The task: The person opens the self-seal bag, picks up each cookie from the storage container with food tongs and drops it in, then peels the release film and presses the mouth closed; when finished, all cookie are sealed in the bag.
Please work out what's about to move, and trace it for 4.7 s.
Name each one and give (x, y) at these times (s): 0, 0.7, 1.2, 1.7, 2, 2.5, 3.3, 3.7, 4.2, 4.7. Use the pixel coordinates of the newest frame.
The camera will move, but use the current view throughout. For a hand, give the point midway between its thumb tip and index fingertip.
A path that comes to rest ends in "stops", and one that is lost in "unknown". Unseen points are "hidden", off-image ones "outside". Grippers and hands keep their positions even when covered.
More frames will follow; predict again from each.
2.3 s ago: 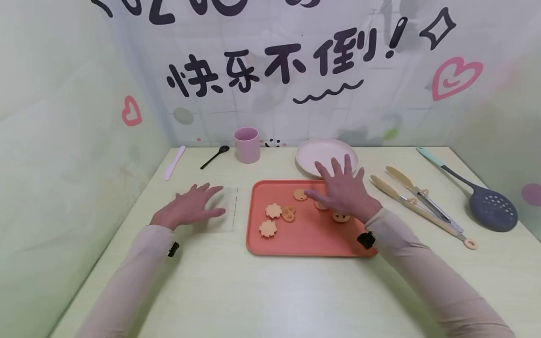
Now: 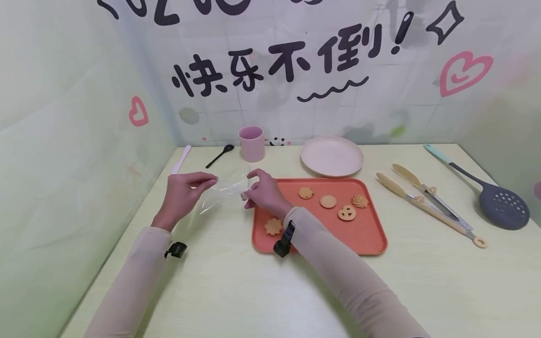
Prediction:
food tongs with beige tips: (426, 199) (426, 199) (426, 199) (426, 199) (426, 199) (426, 198) (425, 191) (402, 190) (383, 196) (378, 194)
left hand: (216, 181) (221, 183) (216, 183) (214, 189) (214, 191) (216, 193) stops
right hand: (244, 185) (242, 189) (247, 189) (340, 190) (397, 182) (427, 191) (422, 190) (396, 190) (377, 201) (373, 197)

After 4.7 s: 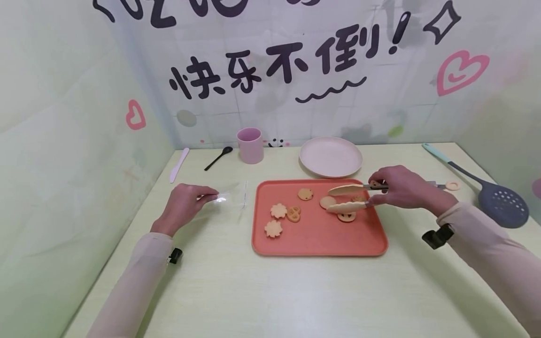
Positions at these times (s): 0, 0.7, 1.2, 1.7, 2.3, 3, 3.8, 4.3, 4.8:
food tongs with beige tips: (378, 194) (370, 193) (337, 189) (298, 189) (268, 195) (246, 201) (299, 203) (325, 204) (325, 204)
plain round cookie: (327, 202) (321, 200) (290, 196) (253, 195) (226, 200) (217, 205) (207, 210) stops
right hand: (372, 197) (363, 196) (330, 191) (293, 191) (263, 199) (240, 205) (294, 208) (323, 210) (320, 210)

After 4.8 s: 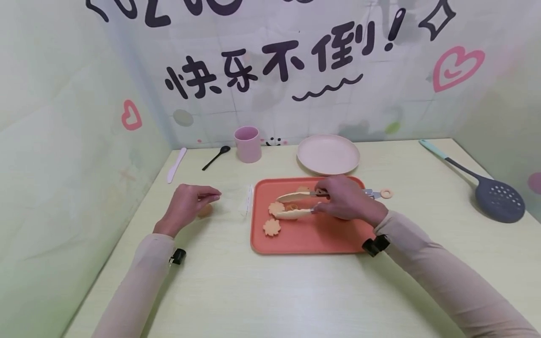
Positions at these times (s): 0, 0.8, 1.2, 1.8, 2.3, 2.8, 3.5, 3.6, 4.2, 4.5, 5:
food tongs with beige tips: (322, 202) (299, 198) (275, 197) (249, 200) (245, 202) (269, 199) (318, 220) (318, 222) (319, 222) (319, 223) (313, 215)
flower-shaped cookie: (276, 208) (254, 204) (235, 203) (209, 206) (205, 211) stops
right hand: (318, 208) (296, 202) (274, 201) (246, 204) (241, 205) (267, 205) (313, 222) (313, 224) (313, 224) (313, 226) (310, 221)

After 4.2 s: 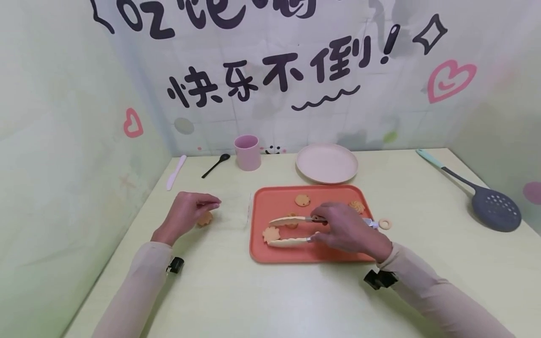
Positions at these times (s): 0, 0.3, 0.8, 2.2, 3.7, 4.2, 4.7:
food tongs with beige tips: (318, 229) (318, 230) (312, 221) (255, 209) (334, 220) (337, 222) (332, 219)
flower-shaped cookie: (270, 235) (272, 234) (266, 225) (218, 214) (223, 212) stops
right hand: (312, 231) (312, 232) (309, 228) (253, 214) (330, 223) (335, 226) (331, 224)

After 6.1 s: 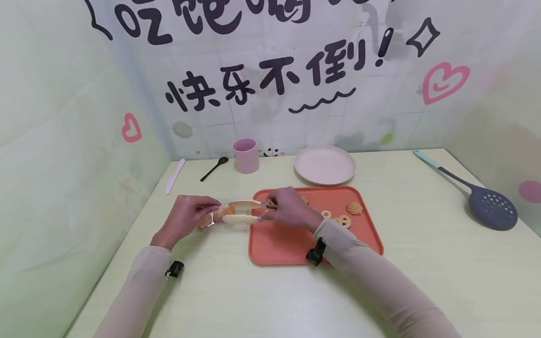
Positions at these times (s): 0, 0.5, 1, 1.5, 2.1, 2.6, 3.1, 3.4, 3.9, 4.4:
food tongs with beige tips: (267, 211) (258, 210) (259, 211) (295, 205) (342, 200) (342, 205) (342, 204) (342, 204) (318, 202) (282, 205)
round speckled cookie: (301, 201) (301, 201) (301, 201) (301, 201) (301, 201) (301, 201) (301, 201) (300, 201) (276, 201) (241, 208)
right hand: (266, 218) (254, 215) (255, 216) (294, 210) (339, 205) (337, 206) (336, 203) (336, 203) (309, 204) (273, 206)

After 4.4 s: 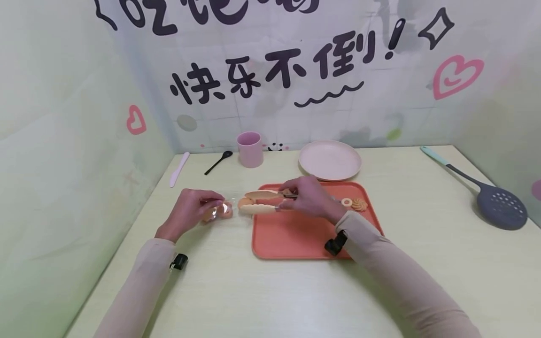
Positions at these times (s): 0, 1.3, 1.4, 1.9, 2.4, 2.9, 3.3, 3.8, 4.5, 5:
food tongs with beige tips: (287, 201) (260, 204) (260, 204) (277, 203) (349, 206) (394, 224) (404, 227) (407, 226) (383, 219) (346, 207)
round speckled cookie: (245, 203) (221, 204) (221, 204) (228, 212) (231, 216) stops
smiley-face cookie: (346, 219) (346, 219) (346, 219) (346, 219) (346, 219) (346, 219) (348, 215) (348, 215) (328, 213) (297, 206)
right hand: (278, 202) (253, 205) (252, 205) (267, 205) (338, 207) (384, 222) (396, 225) (401, 225) (374, 219) (337, 209)

